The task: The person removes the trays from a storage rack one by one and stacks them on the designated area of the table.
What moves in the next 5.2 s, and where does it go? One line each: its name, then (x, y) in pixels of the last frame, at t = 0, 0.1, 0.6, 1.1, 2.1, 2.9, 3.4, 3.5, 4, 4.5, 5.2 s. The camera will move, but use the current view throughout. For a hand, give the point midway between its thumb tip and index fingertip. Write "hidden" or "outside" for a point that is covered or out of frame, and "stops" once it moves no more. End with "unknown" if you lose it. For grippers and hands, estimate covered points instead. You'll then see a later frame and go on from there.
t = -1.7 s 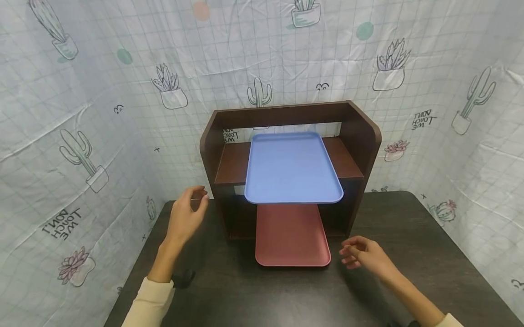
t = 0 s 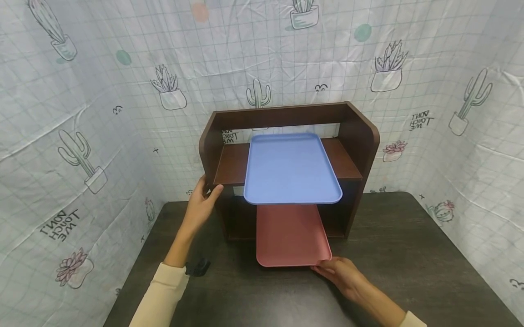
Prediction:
pink tray: (292, 228) (292, 227) (297, 226) (301, 225) (303, 224) (299, 229) (294, 232) (294, 232) (292, 236) (291, 239) (295, 246)
right hand: (324, 262) (324, 260) (328, 248) (331, 244) (336, 244) (337, 242) (338, 238) (339, 238) (346, 234) (349, 231) (355, 234)

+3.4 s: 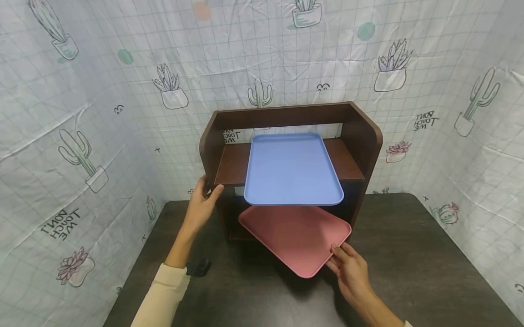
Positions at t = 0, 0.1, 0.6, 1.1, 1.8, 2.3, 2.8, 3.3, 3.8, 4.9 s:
pink tray: (295, 233) (295, 233) (293, 237) (292, 240) (296, 247) (297, 256) (298, 270) (296, 277) (294, 284) (295, 286)
right hand: (340, 239) (341, 239) (348, 236) (351, 233) (357, 236) (358, 244) (357, 254) (352, 262) (352, 268) (350, 269)

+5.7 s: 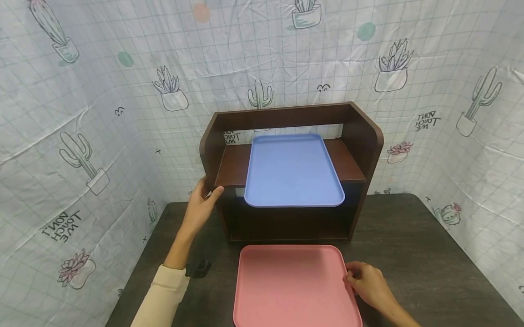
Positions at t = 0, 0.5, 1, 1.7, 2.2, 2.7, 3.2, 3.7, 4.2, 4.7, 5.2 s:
blue tray: (292, 168) (292, 168) (292, 168) (292, 168) (292, 168) (292, 168) (292, 169) (297, 169) (301, 170) stops
right hand: (352, 271) (353, 270) (346, 263) (323, 237) (308, 217) (301, 200) (302, 195) (308, 195) (320, 194) (332, 191) (335, 192)

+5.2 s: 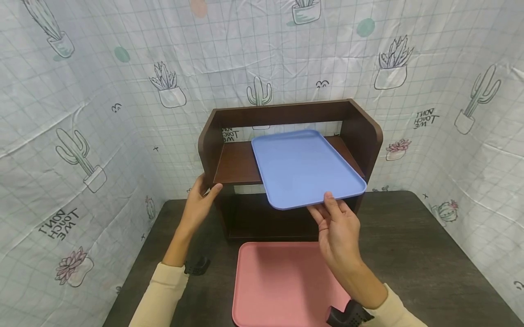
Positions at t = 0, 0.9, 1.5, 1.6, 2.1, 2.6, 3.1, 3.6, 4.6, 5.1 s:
blue tray: (304, 167) (302, 169) (298, 170) (297, 171) (294, 175) (293, 180) (297, 185) (300, 191) (304, 214) (302, 232)
right hand: (334, 189) (343, 187) (351, 184) (352, 184) (357, 184) (362, 185) (370, 187) (377, 191) (380, 206) (376, 221)

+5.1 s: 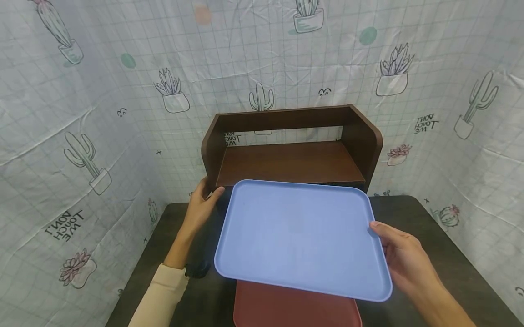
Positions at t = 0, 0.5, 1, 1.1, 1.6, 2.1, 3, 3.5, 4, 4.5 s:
blue tray: (302, 236) (300, 247) (301, 255) (301, 256) (302, 262) (302, 268) (303, 280) (300, 283) stops
right hand: (376, 226) (372, 235) (369, 240) (369, 241) (366, 246) (363, 252) (361, 264) (354, 266) (350, 267) (350, 269)

